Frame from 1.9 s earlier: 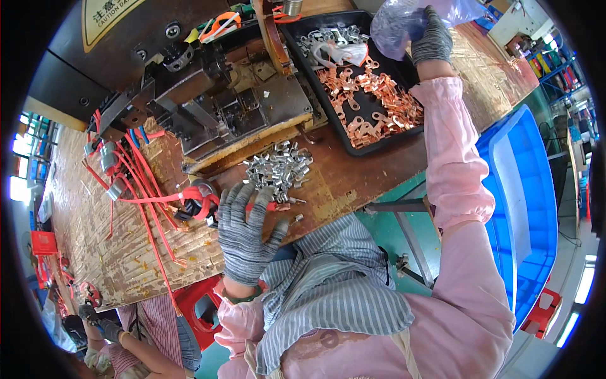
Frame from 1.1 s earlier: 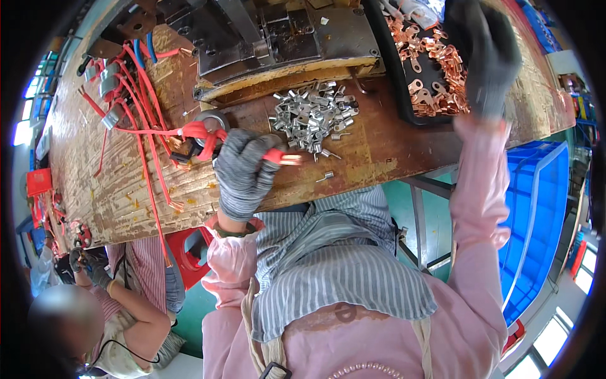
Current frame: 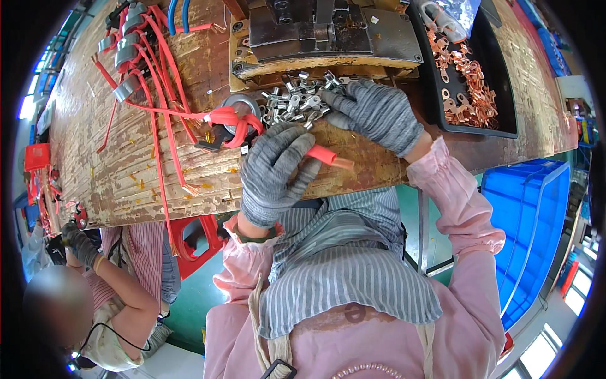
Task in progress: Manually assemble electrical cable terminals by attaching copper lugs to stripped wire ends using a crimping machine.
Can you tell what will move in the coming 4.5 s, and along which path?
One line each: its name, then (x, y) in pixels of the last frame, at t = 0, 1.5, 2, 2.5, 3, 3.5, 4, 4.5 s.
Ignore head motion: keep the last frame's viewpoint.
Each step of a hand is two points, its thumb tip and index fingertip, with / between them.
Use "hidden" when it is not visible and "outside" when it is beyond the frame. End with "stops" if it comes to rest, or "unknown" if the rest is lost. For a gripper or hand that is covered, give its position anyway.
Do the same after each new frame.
red cable assembly with gray ring core: (239, 116) (231, 140) (236, 134) stops
pile of silver lugs: (298, 100) (331, 101) stops
left hand: (315, 161)/(310, 140) (241, 158)/(219, 148) (323, 169)/(326, 146) (336, 167)/(342, 148) (339, 166)/(341, 151) (341, 166)/(343, 150) (345, 165)/(353, 146) (335, 163)/(349, 136)
right hand: (335, 119)/(324, 93) (328, 174)/(339, 164) (330, 168)/(347, 159) (350, 131)/(354, 115) (369, 172)/(368, 163) (371, 172)/(365, 166) (377, 164)/(370, 157) (372, 160)/(359, 171)

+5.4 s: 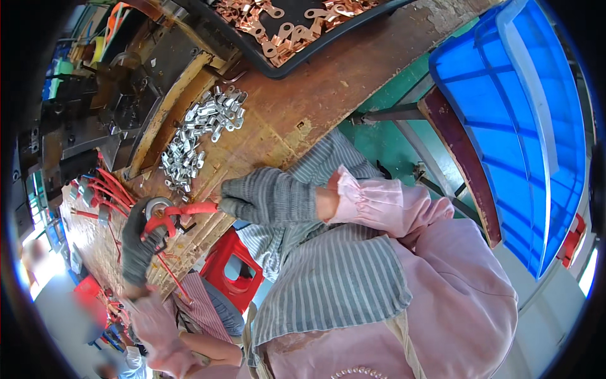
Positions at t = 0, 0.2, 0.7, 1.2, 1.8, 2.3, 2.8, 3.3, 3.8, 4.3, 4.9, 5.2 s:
red cable assembly with gray ring core: (161, 214) (131, 230) (173, 228) (198, 221) (189, 262) (117, 244) (103, 245) (94, 232) (91, 220) (90, 222) (97, 218) (98, 217)
silver cable lug: (225, 185) (225, 188) (283, 169) (292, 190) (293, 170) (181, 131) (157, 136) (125, 130) (123, 117) (124, 119) (143, 113) (146, 113)
left hand: (164, 231)/(151, 200) (153, 242)/(111, 228) (197, 229)/(153, 231) (217, 217)/(179, 215) (205, 264)/(160, 259) (135, 233)/(108, 235) (122, 230)/(94, 237) (110, 220)/(90, 224) (107, 211)/(89, 215) stops
right hand: (228, 208)/(235, 197) (232, 187)/(244, 201) (293, 168)/(295, 178) (304, 190)/(305, 199) (301, 164)/(299, 177) (198, 123)/(204, 132) (170, 121)/(178, 133) (128, 110)/(143, 122) (125, 104)/(136, 116) (127, 105)/(137, 117) (67, 80)/(87, 61) (35, 149)/(42, 110)

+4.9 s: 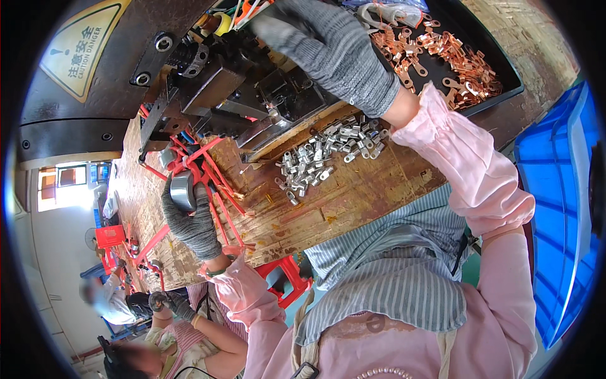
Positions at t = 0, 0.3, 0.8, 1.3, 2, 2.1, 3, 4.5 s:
red cable assembly with gray ring core: (186, 186) (187, 185) (185, 189) (185, 187) (195, 196) (200, 197) (240, 200) (264, 261)
silver cable lug: (273, 110) (276, 111) (274, 112) (274, 111) (297, 131) (316, 138) (360, 161) (354, 259)
left hand: (199, 187)/(174, 180) (200, 186)/(176, 178) (201, 186)/(176, 179) (200, 186)/(175, 179) (211, 196)/(182, 186) (220, 199)/(189, 186) (253, 199)/(229, 186) (270, 261)/(248, 264)
right hand: (257, 37)/(269, 33) (182, 76)/(195, 45) (270, 28)/(260, 18) (372, 26)/(372, 11) (366, 78)/(360, 63) (350, 126)/(341, 114) (389, 150)/(331, 169) (225, 49)/(207, 41)

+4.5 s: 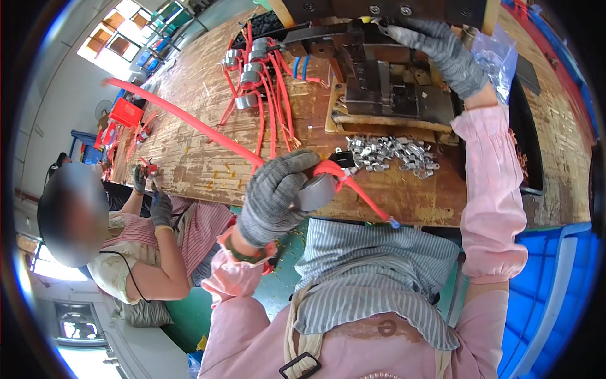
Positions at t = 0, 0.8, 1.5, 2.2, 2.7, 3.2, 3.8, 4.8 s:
red cable assembly with gray ring core: (319, 186) (308, 158) (317, 143) (334, 143) (345, 140) (350, 140) (353, 145) (349, 148)
left hand: (318, 192)/(310, 177) (283, 187)/(288, 178) (374, 190)/(371, 172) (409, 201)/(413, 184) (420, 184)/(431, 168) (421, 183)/(439, 176) (423, 191)/(430, 173) (279, 134)/(267, 106)
right hand: (405, 39)/(392, 25) (413, 223)/(420, 206) (402, 201)/(411, 198) (422, 198)/(417, 194) (479, 143)/(485, 138) (475, 132)/(480, 128) (450, 190)/(447, 181) (441, 189)/(438, 179)

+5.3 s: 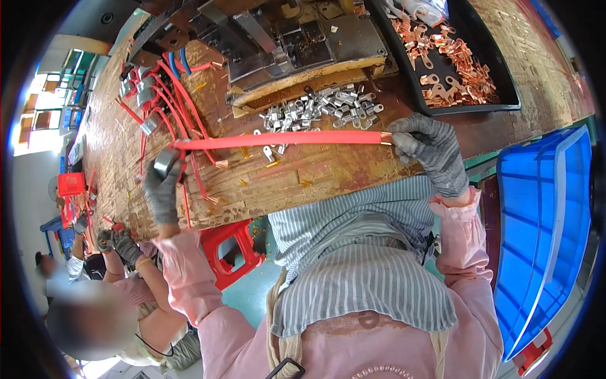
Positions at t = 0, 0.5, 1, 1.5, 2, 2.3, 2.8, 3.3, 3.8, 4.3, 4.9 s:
red cable assembly with gray ring core: (251, 140) (175, 99) (167, 100) (156, 102) (152, 111) (152, 112) (153, 111) (151, 111) (161, 115) (174, 104) (216, 131)
copper ring lug: (387, 138) (303, 62) (284, 50) (286, 43) (271, 57) (270, 56) (271, 55) (277, 53) (281, 50) (285, 48) (322, 98)
left hand: (173, 166)/(162, 156) (97, 156)/(84, 156) (99, 159)/(89, 160) (95, 161)/(85, 164) (96, 163)/(86, 165) (96, 163)/(87, 166) (99, 160)/(91, 162) (96, 167)/(90, 166) (104, 177)/(99, 169) (117, 167)/(113, 159) (146, 166)/(139, 158)
right hand: (398, 138)/(392, 131) (325, 58)/(313, 54) (307, 38)/(295, 37) (297, 32)/(290, 31) (302, 27)/(301, 29) outside/(341, 5) (373, 12)/(365, 17) (337, 41)/(330, 49) (328, 50)/(320, 81) (304, 32)/(303, 57) (335, 100)/(337, 109)

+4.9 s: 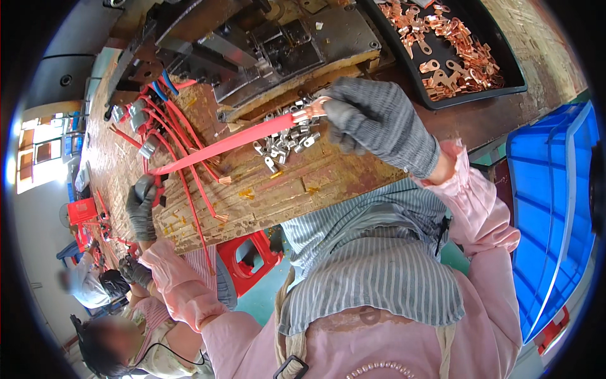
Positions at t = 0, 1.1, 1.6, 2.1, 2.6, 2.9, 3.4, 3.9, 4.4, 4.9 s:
red cable assembly with gray ring core: (213, 150) (200, 175) (227, 158) (223, 146) (173, 138) (164, 135) (148, 134) (148, 137) stops
copper ring lug: (312, 110) (334, 126) (327, 123) (336, 109) (301, 73) (278, 64) (266, 55) (255, 61) stops
left hand: (153, 189)/(145, 182) (310, 141)/(311, 120) (170, 172)/(143, 152) (170, 190)/(165, 183) (123, 205)/(119, 200) (115, 204)/(112, 203) (106, 197)/(104, 198) (106, 198)/(102, 198) stops
right hand: (326, 112)/(331, 118) (347, 126)/(338, 123) (340, 122)/(340, 112) (349, 107)/(343, 99) (321, 60)/(308, 58) (301, 47)/(290, 43) (272, 39)/(268, 39) outside outside (264, 10)/outside

